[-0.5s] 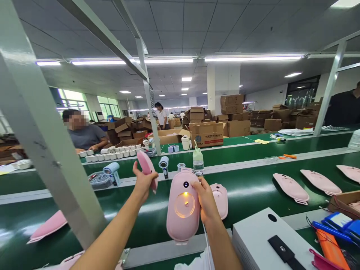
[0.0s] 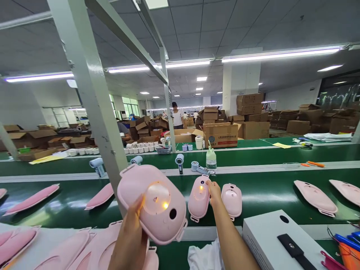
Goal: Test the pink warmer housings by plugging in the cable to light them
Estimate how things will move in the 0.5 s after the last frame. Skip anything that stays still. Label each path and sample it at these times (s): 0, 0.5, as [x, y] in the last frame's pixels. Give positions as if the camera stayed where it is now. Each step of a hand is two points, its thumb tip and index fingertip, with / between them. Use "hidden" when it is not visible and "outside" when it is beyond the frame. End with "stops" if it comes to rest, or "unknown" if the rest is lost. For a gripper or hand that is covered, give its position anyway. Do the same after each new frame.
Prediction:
pink warmer housing: [152, 203] [141, 212]
left hand: [141, 194]/[147, 187] [115, 221]/[123, 204]

